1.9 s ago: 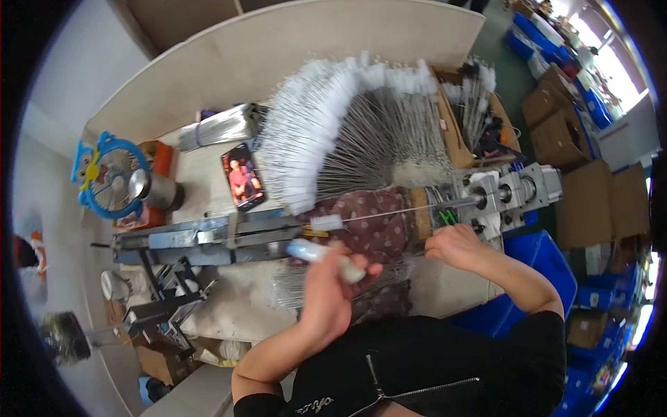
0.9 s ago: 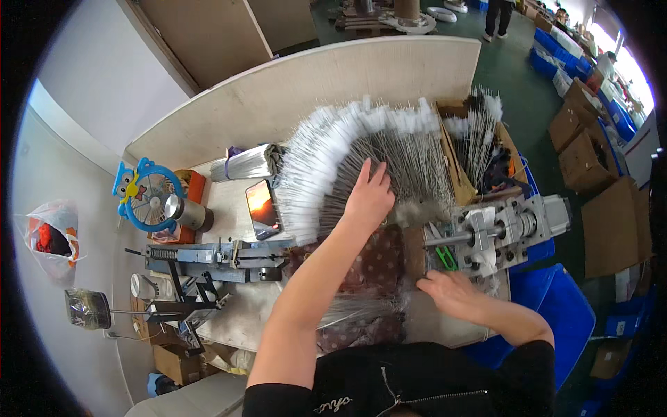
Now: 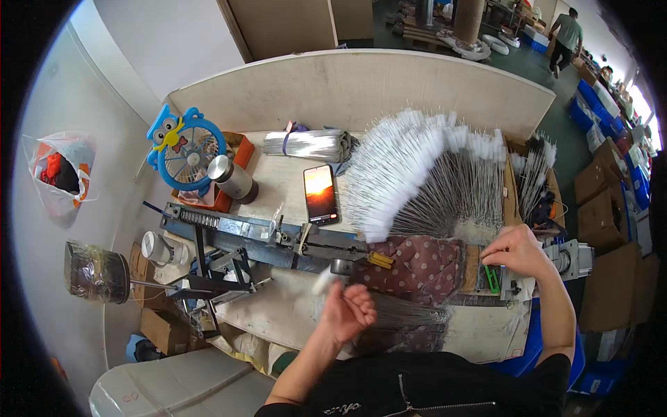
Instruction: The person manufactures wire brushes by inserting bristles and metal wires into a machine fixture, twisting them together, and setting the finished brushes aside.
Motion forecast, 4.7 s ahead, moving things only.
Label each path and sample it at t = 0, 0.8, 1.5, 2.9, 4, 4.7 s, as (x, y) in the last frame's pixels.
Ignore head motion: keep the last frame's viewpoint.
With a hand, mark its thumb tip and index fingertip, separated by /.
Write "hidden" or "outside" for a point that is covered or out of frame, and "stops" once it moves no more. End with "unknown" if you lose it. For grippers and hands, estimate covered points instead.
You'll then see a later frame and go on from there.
white-wrapped clamp lever: (324, 280) (375, 284) (367, 281) stops
yellow slotted guide block: (380, 260) (378, 257) (376, 256) (427, 253) (389, 246) (385, 246)
wire brush stem: hidden (446, 256) (422, 253) (422, 254) (414, 249) hidden
white bristle tuft: hidden hidden hidden (400, 262) (378, 249) (380, 248)
left hand: (336, 278)/(361, 289) (376, 278)/(364, 292) (342, 288)/(330, 282) (393, 270)/(401, 271) (379, 257)/(387, 259) (375, 256)/(382, 251)
right hand: (482, 262)/(481, 254) (373, 254)/(376, 250) (386, 263)/(381, 249) (441, 258)/(439, 246) (396, 254)/(397, 244) (393, 262)/(392, 244)

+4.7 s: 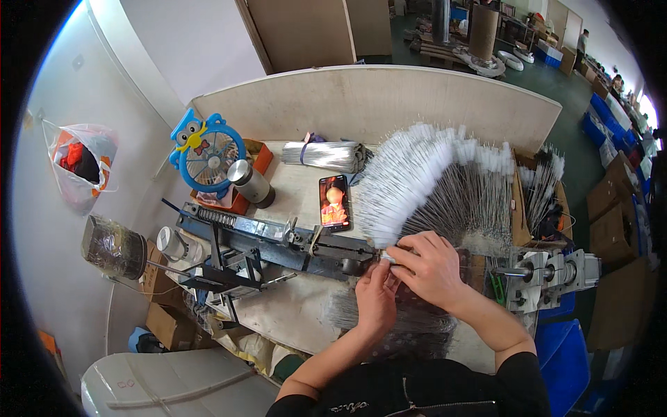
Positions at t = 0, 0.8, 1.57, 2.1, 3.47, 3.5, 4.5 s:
left hand: (381, 261)/(388, 257) (382, 265)/(387, 260) (387, 264)/(389, 260) (390, 263)/(391, 258) (197, 310)/(208, 313) (209, 311)/(219, 313) (389, 308)/(403, 316)
right hand: (397, 267)/(397, 250) (402, 273)/(397, 256) (403, 271)/(400, 256) (404, 270)/(401, 254) (444, 354)/(450, 350) (446, 352)/(451, 349) (549, 273)/(544, 268)

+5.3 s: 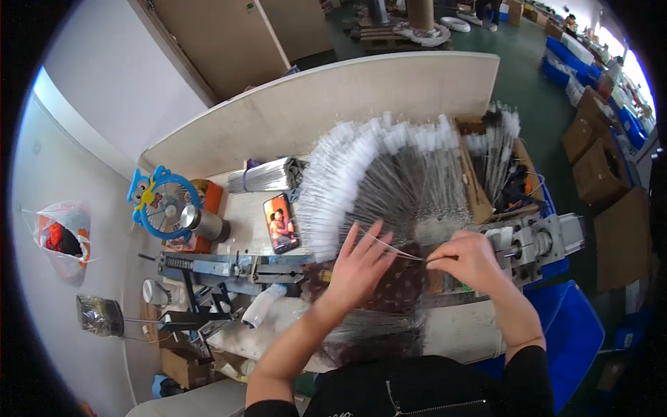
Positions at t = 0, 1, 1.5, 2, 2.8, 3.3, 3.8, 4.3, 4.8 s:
white-wrapped clamp lever: (263, 305) (322, 304) (312, 304) stops
yellow slotted guide block: (326, 275) (322, 277) (329, 277) (340, 274) (356, 293) (376, 283) (335, 265) (333, 271) (324, 271)
wire brush stem: (401, 251) (394, 265) (379, 267) (396, 259) (382, 265) (382, 265) (378, 262) (380, 265) hidden
white bristle tuft: hidden hidden hidden hidden hidden (359, 265) (323, 272) (323, 273) (317, 274)
left hand: (385, 260)/(393, 250) (331, 290)/(333, 294) (280, 317)/(273, 311) (239, 335)/(243, 332) (282, 312)/(287, 312) (358, 273)/(366, 269) (328, 275)/(338, 275) (303, 276)/(329, 267) (325, 277)/(328, 272)
right hand: (433, 261)/(433, 257) (329, 279)/(327, 273) (342, 280)/(333, 273) (346, 278)/(341, 273) (375, 288)/(360, 279) (387, 280)/(382, 269) (339, 268)/(339, 261) (339, 279)/(340, 265) (338, 281)/(329, 269)

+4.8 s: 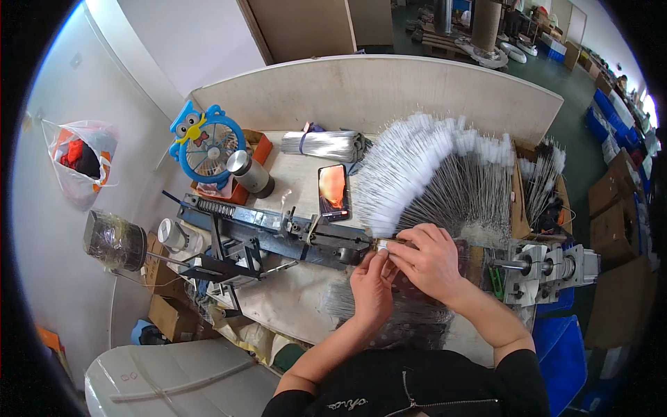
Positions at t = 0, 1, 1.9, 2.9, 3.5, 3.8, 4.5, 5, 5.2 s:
wire brush stem: hidden hidden hidden (422, 255) (437, 255) stops
left hand: (381, 253)/(384, 249) (378, 252)/(381, 246) (385, 255)/(383, 250) (352, 255)/(377, 253) (378, 270)/(380, 260) (243, 303)/(248, 302) (353, 284)/(354, 278) (405, 280)/(423, 283) (485, 259)/(491, 236)
right hand: (397, 258)/(393, 244) (396, 260)/(392, 245) (401, 260)/(400, 246) (419, 263)/(420, 252) (438, 309)/(438, 302) (439, 310)/(443, 305) (445, 313)/(446, 307) (465, 307)/(463, 303) (473, 308)/(467, 299)

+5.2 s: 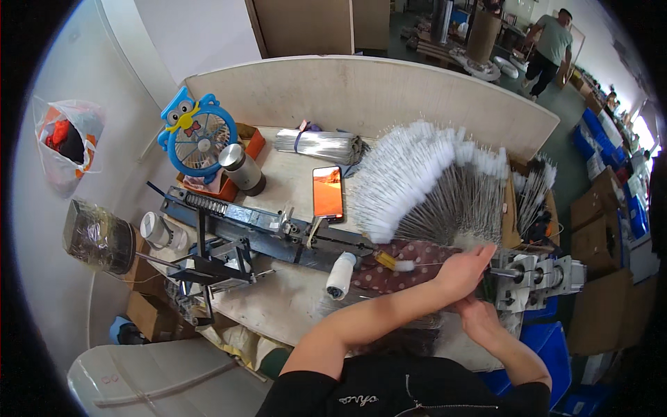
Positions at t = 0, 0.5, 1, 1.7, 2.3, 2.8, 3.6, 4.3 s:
white-wrapped clamp lever: (341, 274) (341, 274) (341, 274) (330, 275) (378, 284) (365, 283) stops
yellow slotted guide block: (387, 261) (387, 261) hidden hidden (377, 253) (379, 258) (392, 280) (432, 265)
wire brush stem: (438, 264) (423, 267) hidden hidden hidden hidden hidden hidden
left hand: (482, 268)/(489, 245) (455, 269)/(460, 263) (440, 232)/(443, 227) (325, 277)/(337, 277) (379, 270)/(382, 279) (260, 302)/(250, 299) (270, 272)/(279, 277) (408, 264)/(414, 266)
right hand: (465, 314)/(460, 305) (568, 275)/(567, 263) (485, 259)/(484, 254) (372, 256)/(375, 251) (398, 265)/(395, 256) (388, 266)/(383, 254) (400, 283)/(402, 274) (444, 267)/(444, 255)

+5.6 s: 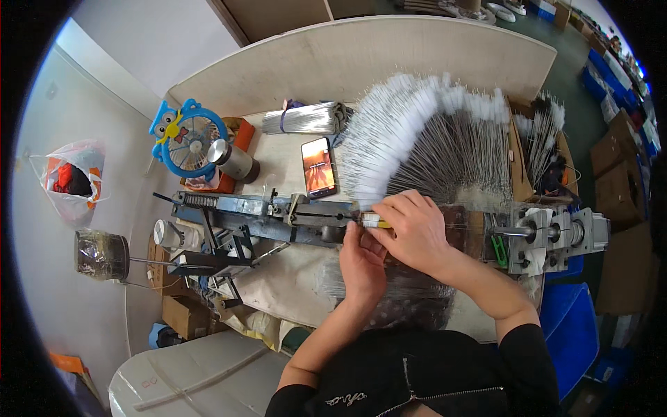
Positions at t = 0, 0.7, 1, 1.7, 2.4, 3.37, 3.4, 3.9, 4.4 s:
white-wrapped clamp lever: (356, 261) (356, 261) (356, 261) (356, 261) (356, 261) (356, 261) (356, 261) (337, 253) (322, 252)
yellow slotted guide block: (379, 221) (365, 223) (365, 224) (373, 221) (375, 239) stops
wire brush stem: hidden hidden hidden hidden (410, 230) (437, 229) stops
white bristle tuft: (370, 220) (360, 227) (362, 229) (370, 228) (384, 228) (384, 228) (384, 228) (384, 228) (397, 236)
left hand: (348, 227)/(368, 221) (368, 230)/(374, 223) (358, 232)/(373, 225) (377, 230)/(377, 226) (328, 231)/(366, 227) (226, 296)/(241, 296) (236, 294)/(250, 292) (337, 241)/(354, 249) (486, 236)/(494, 213)
right hand: (381, 236)/(380, 216) (387, 236)/(379, 220) (375, 235)/(371, 216) (392, 234)/(389, 221) (422, 239)/(419, 230) (482, 292)/(474, 287) (481, 291)/(474, 286) (483, 286)/(477, 275) (516, 212)/(509, 199)

